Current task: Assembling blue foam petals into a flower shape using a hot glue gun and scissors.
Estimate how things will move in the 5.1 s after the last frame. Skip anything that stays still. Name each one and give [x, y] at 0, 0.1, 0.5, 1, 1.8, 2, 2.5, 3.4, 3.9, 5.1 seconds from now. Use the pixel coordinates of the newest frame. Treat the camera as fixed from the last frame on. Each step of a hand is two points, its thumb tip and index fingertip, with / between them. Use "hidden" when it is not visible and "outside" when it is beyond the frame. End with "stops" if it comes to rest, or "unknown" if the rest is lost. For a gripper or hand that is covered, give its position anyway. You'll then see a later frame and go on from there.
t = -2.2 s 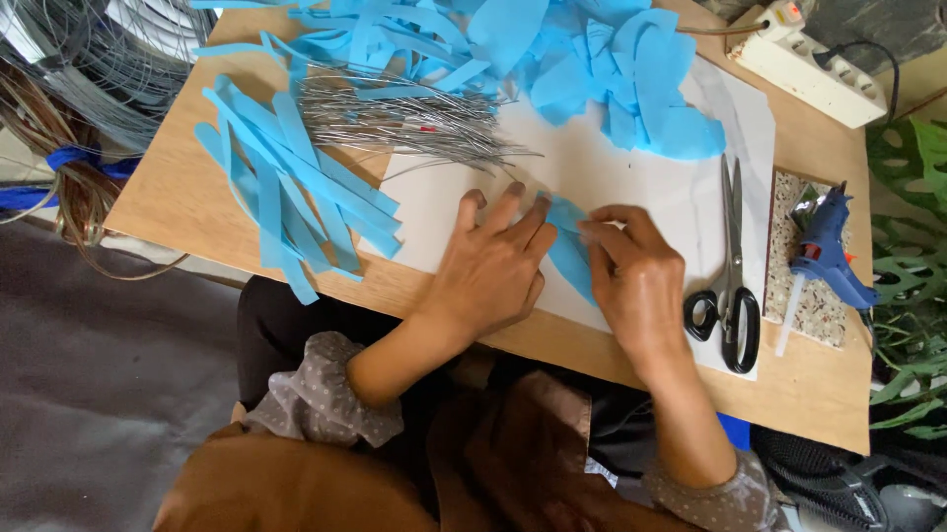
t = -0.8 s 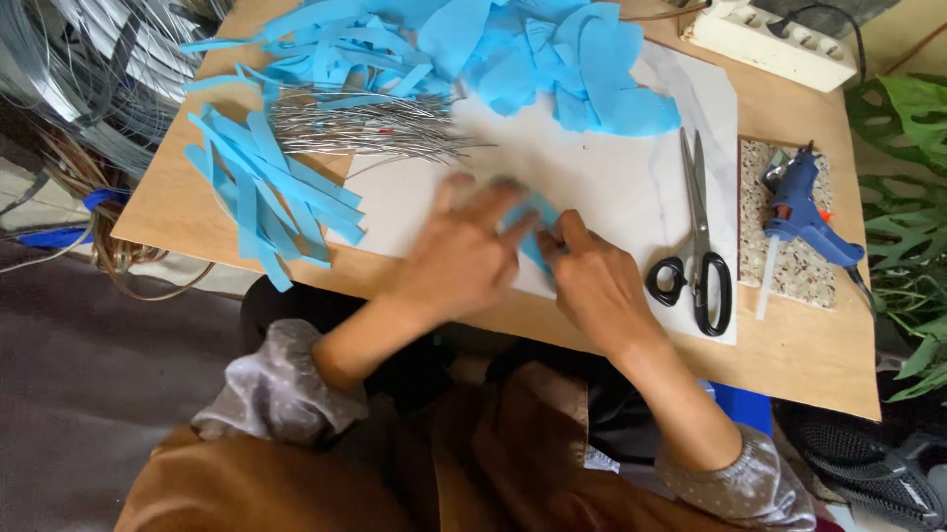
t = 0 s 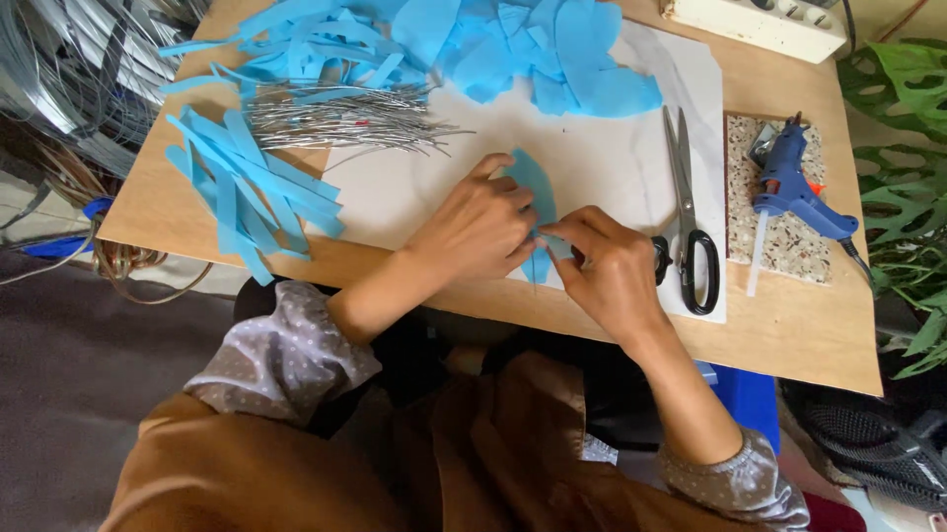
blue hot glue gun: [786, 185] [786, 185] [788, 183] [878, 186] [625, 234] [617, 234] [619, 236] [625, 252] [628, 266] [631, 282]
left hand: [529, 235]/[515, 230] [526, 226]/[511, 230] [537, 211]/[511, 215] [537, 208]/[514, 211] [523, 212]/[520, 210] [524, 213]/[518, 216] [521, 213]/[516, 219] [521, 216]/[506, 225] stops
right hand: [554, 238]/[541, 237] [565, 234]/[551, 233] [807, 231]/[828, 186] [858, 203]/[881, 192] [605, 252]/[649, 279] [590, 246]/[641, 273] [599, 259]/[643, 279] [608, 273]/[652, 294] [611, 292]/[658, 310] [623, 311]/[671, 333]

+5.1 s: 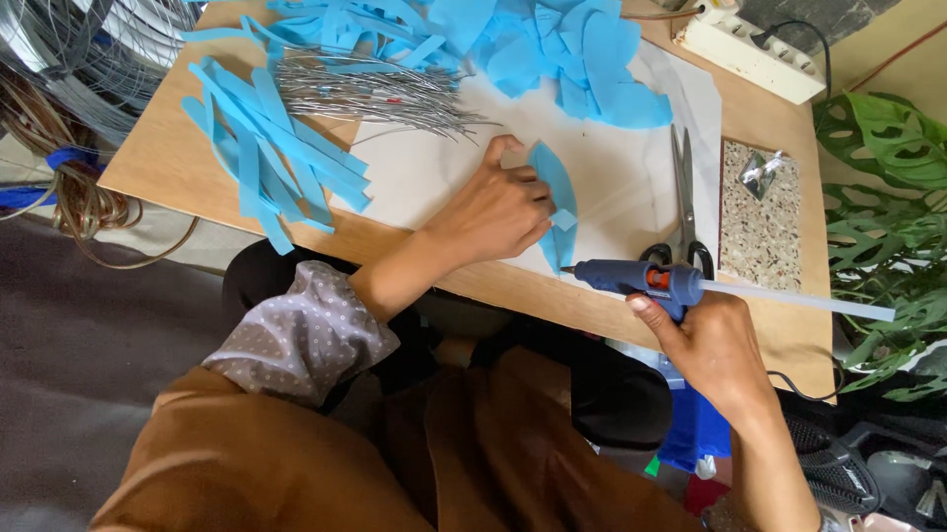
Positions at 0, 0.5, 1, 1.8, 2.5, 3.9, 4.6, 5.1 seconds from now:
blue hot glue gun: [647, 281] [648, 288] [649, 297] [809, 238] [770, 212] stops
left hand: [550, 211]/[534, 217] [549, 213]/[533, 216] [549, 215]/[535, 213] [550, 213]/[535, 214] [553, 213]/[539, 215] [521, 233]/[540, 227] [528, 259]/[558, 254] [532, 268]/[558, 258]
right hand: [637, 308]/[678, 332] [635, 313]/[658, 316] [638, 317]/[656, 295] [799, 262]/[823, 240] [705, 229]/[713, 201] [575, 271]/[558, 271] [575, 278]/[562, 274] [573, 284]/[565, 282]

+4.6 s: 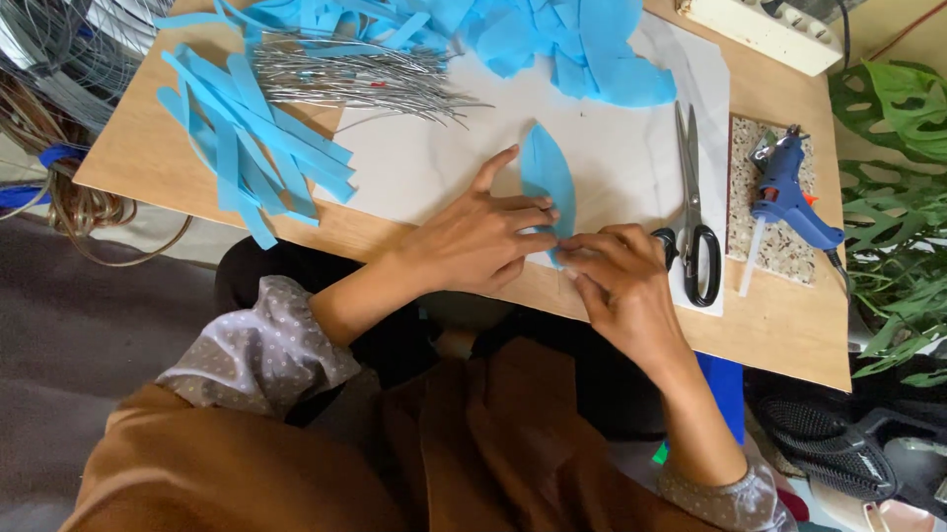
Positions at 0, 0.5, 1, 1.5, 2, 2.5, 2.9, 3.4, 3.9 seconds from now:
blue foam petal with wire stem: [550, 194] [550, 193] [624, 307] [624, 354] [544, 339] [493, 315] [489, 328] [521, 345] [519, 346]
black-handled scissors: [691, 208] [691, 208] [691, 208] [691, 208] [691, 208] [687, 220] [687, 372] [628, 443] [617, 430]
left hand: [522, 249]/[554, 242] [527, 258]/[554, 246] [667, 307]/[651, 305] [690, 378]/[684, 375] [588, 339]/[582, 340] [519, 303]/[512, 300] [510, 305]/[513, 302] [541, 332]/[543, 327] [548, 334]/[517, 300]
right hand: [572, 267]/[558, 263] [570, 273]/[561, 271] [687, 288]/[679, 306] [687, 324]/[671, 338] [715, 270]/[717, 261] [662, 259]/[689, 235] [663, 440]/[689, 376] outside/[608, 440] [698, 526]/[612, 434]

